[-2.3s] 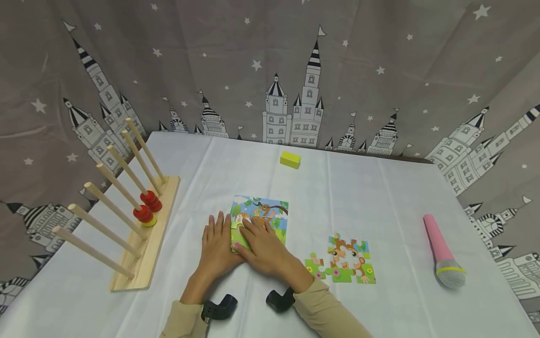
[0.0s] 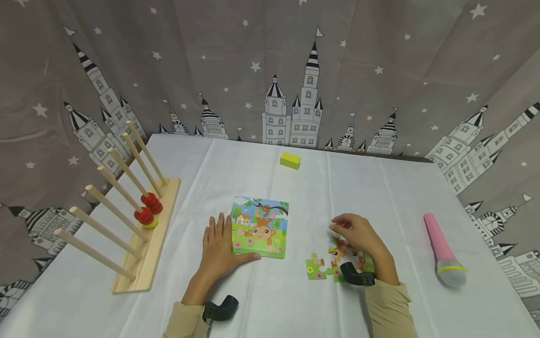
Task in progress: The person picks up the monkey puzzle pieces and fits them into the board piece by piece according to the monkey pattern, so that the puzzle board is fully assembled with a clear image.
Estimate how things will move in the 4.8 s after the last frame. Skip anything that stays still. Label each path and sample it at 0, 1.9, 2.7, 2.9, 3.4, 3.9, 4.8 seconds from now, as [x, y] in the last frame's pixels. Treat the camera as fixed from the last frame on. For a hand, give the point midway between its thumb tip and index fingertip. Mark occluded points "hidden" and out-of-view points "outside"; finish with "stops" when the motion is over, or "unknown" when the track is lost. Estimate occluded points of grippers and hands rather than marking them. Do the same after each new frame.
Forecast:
monkey face center puzzle piece: [337, 252] [339, 249] [339, 247] [339, 247] [336, 248] [335, 247] [306, 236]
right hand: [320, 223] [325, 244] [329, 241] [328, 239] [323, 239] [320, 239] [291, 229]

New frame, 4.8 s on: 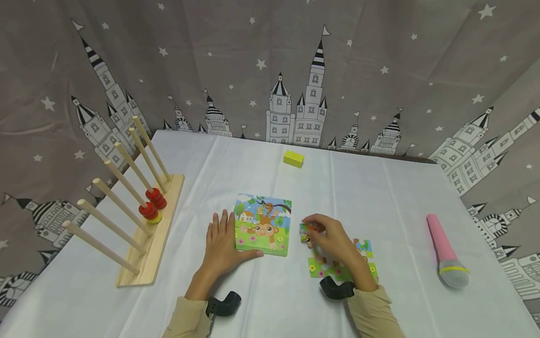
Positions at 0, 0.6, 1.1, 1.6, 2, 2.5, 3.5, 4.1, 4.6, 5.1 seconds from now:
monkey face center puzzle piece: [310, 234] [267, 215] [266, 215] [265, 220] [262, 223] stops
right hand: [294, 227] [256, 211] [252, 212] [251, 215] [248, 234] [246, 240] [270, 228] [346, 225] [358, 236] [352, 242]

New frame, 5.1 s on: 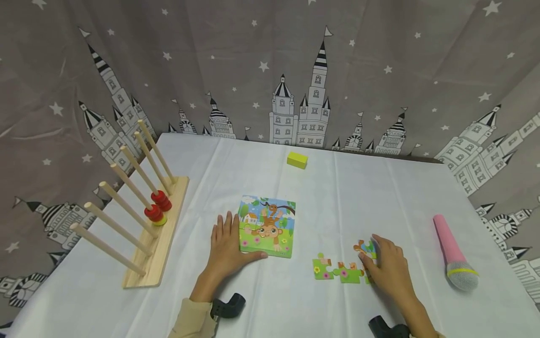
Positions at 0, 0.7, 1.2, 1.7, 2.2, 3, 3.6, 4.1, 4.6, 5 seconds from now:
blue and green puzzle piece with tree and monkey ear: [368, 249] [367, 247] [364, 248] [352, 250] [314, 240] [283, 222] stops
right hand: [357, 243] [353, 245] [346, 247] [334, 249] [298, 239] [266, 222] [268, 222] [269, 220] [270, 232] [266, 241]

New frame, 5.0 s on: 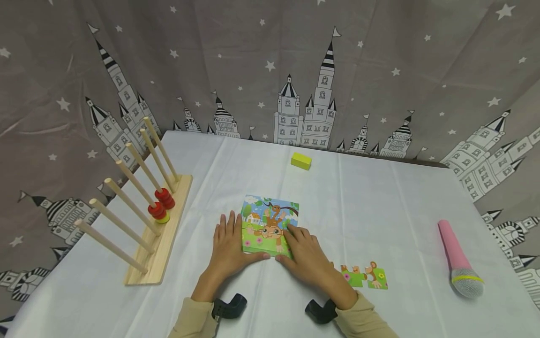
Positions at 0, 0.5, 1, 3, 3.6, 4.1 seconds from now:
right hand: [270, 242] [273, 238] [292, 247] [311, 267] stops

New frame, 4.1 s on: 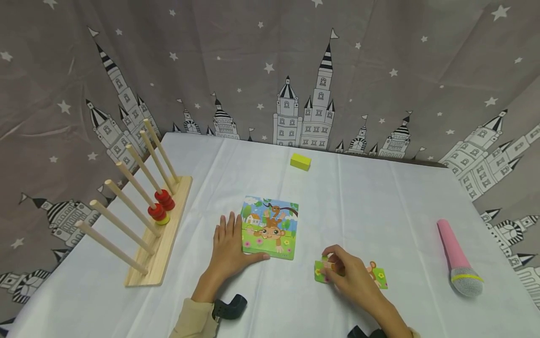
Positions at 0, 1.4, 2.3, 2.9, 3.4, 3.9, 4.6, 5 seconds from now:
green corner puzzle piece with yellow and pink flowers: [323, 270] [253, 229] [250, 237] stops
right hand: [313, 264] [243, 220] [239, 228] [238, 232] [236, 234] [236, 234] [246, 227] unknown

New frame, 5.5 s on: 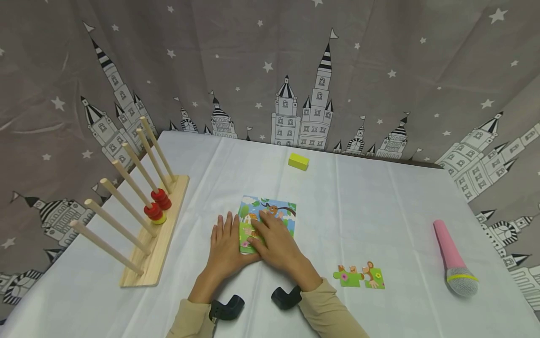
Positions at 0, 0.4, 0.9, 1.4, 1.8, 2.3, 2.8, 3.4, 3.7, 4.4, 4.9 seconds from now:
green edge puzzle piece with pink flower: [349, 278] [349, 278] [349, 278] [349, 278] [349, 278] [349, 278] [350, 278] [348, 280] [346, 282] [322, 274] [292, 247]
right hand: [240, 230] [236, 238] [236, 238] [257, 238] [308, 247] [339, 267] [341, 274] [343, 274] [344, 274] [315, 267] [288, 241]

